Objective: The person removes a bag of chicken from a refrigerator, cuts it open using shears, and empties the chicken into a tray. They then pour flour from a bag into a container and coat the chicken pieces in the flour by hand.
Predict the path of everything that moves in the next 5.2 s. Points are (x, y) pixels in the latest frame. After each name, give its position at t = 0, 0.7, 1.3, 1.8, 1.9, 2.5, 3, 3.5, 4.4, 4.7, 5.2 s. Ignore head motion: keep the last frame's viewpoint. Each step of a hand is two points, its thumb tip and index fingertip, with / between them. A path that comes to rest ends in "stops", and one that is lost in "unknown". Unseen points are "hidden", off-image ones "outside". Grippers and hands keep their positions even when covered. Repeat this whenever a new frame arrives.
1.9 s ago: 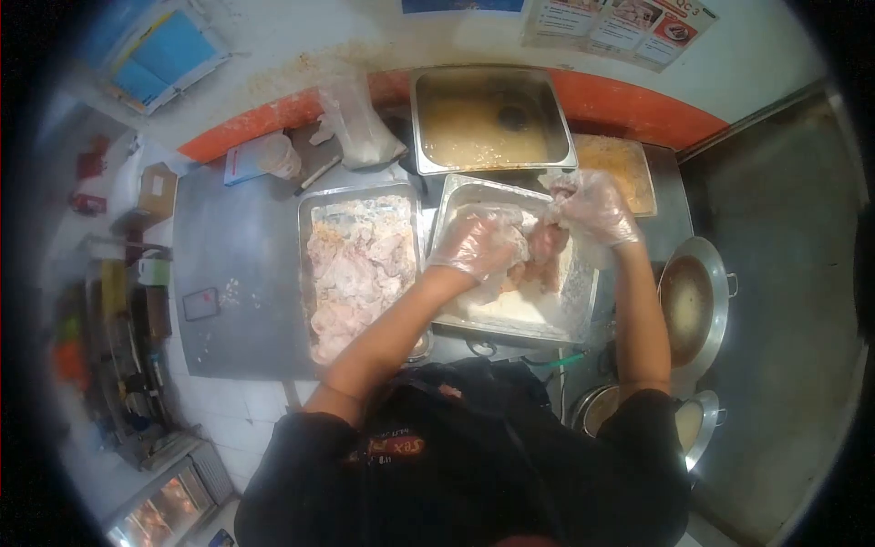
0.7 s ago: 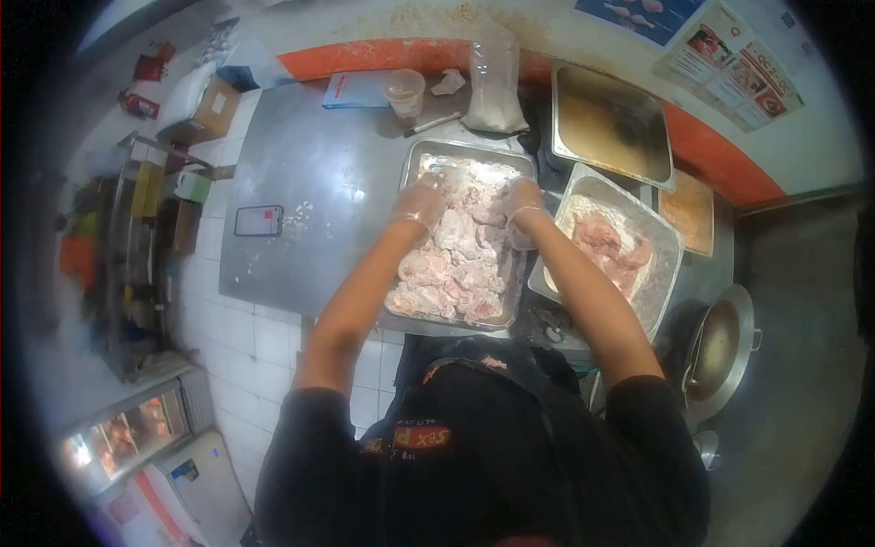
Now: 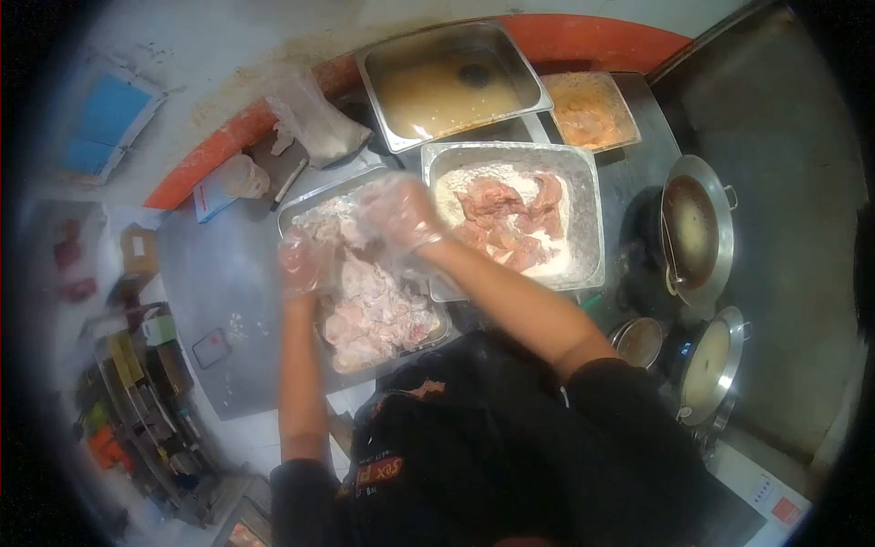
raw chicken piece: (369, 223) (420, 140) (461, 83) (489, 102) (505, 134) hidden hidden hidden hidden hidden hidden
raw chicken piece: (312, 249) (370, 164) (437, 87) (450, 131) (472, 172) hidden hidden hidden hidden hidden hidden
left hand: (328, 241)/(311, 223) (423, 109)/(412, 106) (434, 84)/(429, 83) (455, 137)/(445, 121) (485, 181)/(476, 157) (481, 203)/(477, 210) (493, 230)/(485, 234) (482, 211)/(484, 220) (467, 233)/(473, 233) (470, 259)/(468, 258) (487, 222)/(484, 226)
right hand: (363, 208)/(367, 204) (442, 104)/(451, 93) (455, 67)/(459, 65) (517, 95)/(515, 92) (529, 116)/(521, 110) (540, 176)/(546, 180) (534, 211)/(537, 209) (521, 214)/(513, 215) (511, 181)/(511, 190) (562, 203)/(560, 202) (515, 212)/(506, 215)

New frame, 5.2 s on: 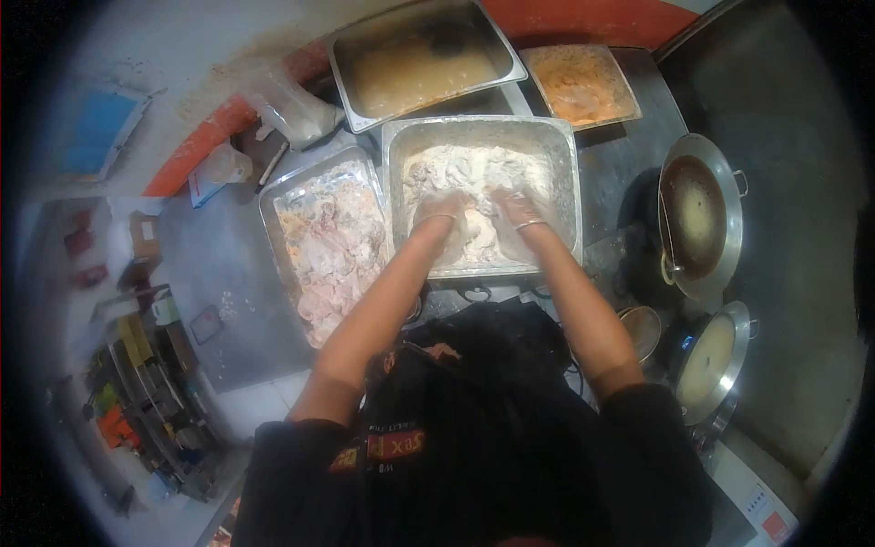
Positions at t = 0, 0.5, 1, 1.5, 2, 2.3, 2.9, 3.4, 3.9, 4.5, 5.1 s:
batch of chicken pieces: (474, 198) (478, 195) (459, 189) (474, 199) (476, 198) (467, 191) (467, 193) (469, 186) (453, 190) (477, 200) (479, 193)
left hand: (458, 199)/(458, 203) (452, 217)/(436, 200) (439, 170)/(457, 177) (450, 202)/(461, 204) (435, 207)/(442, 207) (435, 174)/(456, 174) (446, 189)/(459, 193) (449, 220)/(445, 212) (441, 179)/(448, 174) (460, 201)/(453, 197) (434, 174)/(444, 179)
right hand: (488, 189)/(483, 192) (509, 166)/(514, 173) (468, 150)/(475, 164) (493, 192)/(499, 200) (519, 175)/(526, 177) (475, 155)/(482, 161) (498, 192)/(507, 201) (505, 189)/(504, 169) (453, 176)/(463, 169) (497, 198)/(509, 207) (517, 169)/(524, 181)

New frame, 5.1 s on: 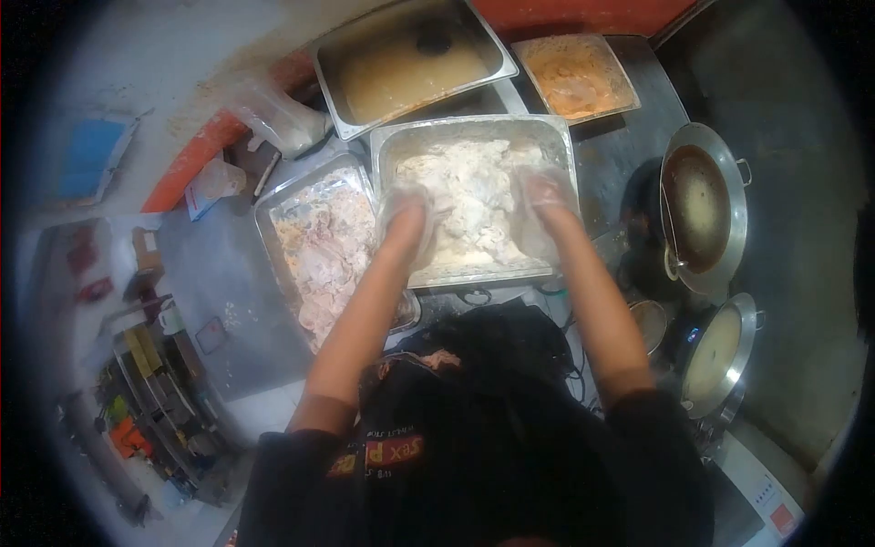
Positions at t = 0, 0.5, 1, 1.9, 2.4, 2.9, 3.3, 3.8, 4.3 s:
batch of chicken pieces: (473, 196) (455, 191) (463, 203) (468, 195) (471, 203) (469, 190) (471, 192) (456, 190) (462, 194)
left hand: (426, 179)/(437, 182) (428, 189)/(434, 186) (448, 199)/(451, 203) (448, 158)/(457, 165) (450, 206)/(447, 206) (460, 221)/(462, 215) (434, 185)/(434, 184) (432, 193)/(437, 191) (426, 176)/(434, 172)
right hand: (512, 169)/(520, 181) (452, 178)/(471, 163) (475, 199)/(478, 209) (475, 168)/(498, 164) (496, 211)/(502, 217) (482, 213)/(492, 214) (505, 171)/(525, 169) (465, 173)/(496, 176) (474, 180)/(485, 182)

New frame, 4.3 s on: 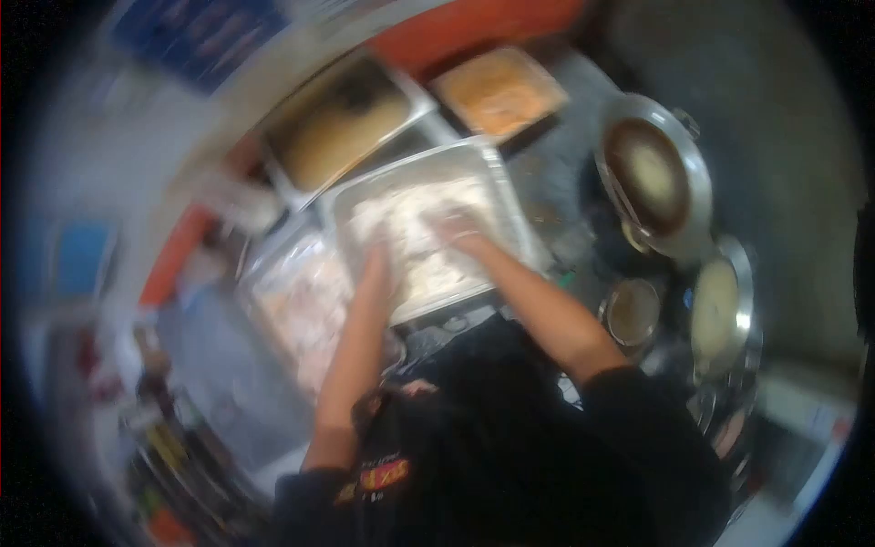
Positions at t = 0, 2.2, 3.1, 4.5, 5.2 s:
left hand: (377, 225)/(385, 219) (368, 247)/(362, 234) (379, 244)/(388, 243) (390, 232)/(376, 227) (413, 238)/(399, 237)
right hand: (420, 216)/(434, 216) (421, 228)/(416, 202) (443, 232)/(455, 223) (443, 211)/(439, 194) (441, 200)/(439, 200)

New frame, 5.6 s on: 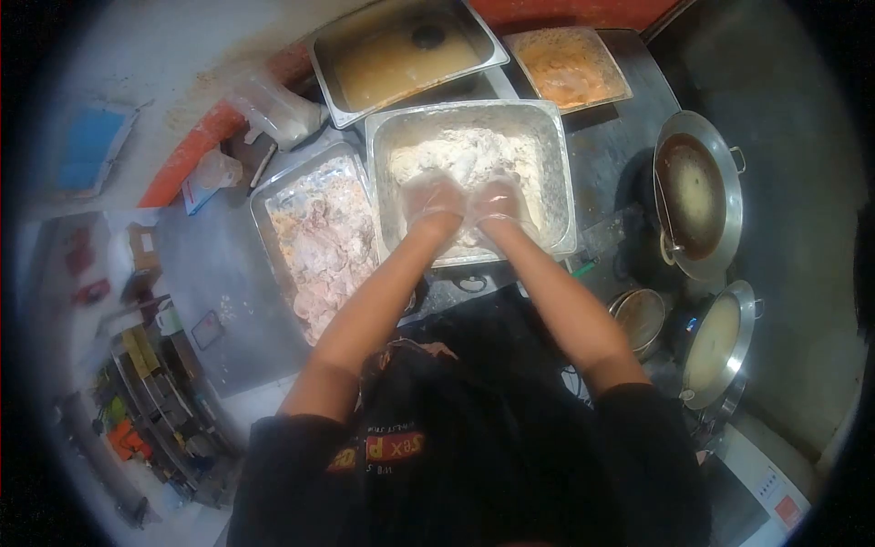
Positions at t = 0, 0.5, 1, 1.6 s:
left hand: (460, 194)/(446, 197) (456, 192)/(456, 182) (441, 204)/(442, 190) (447, 209)/(437, 193)
right hand: (474, 195)/(485, 196) (479, 169)/(487, 168) (516, 168)/(513, 165) (494, 187)/(496, 178)

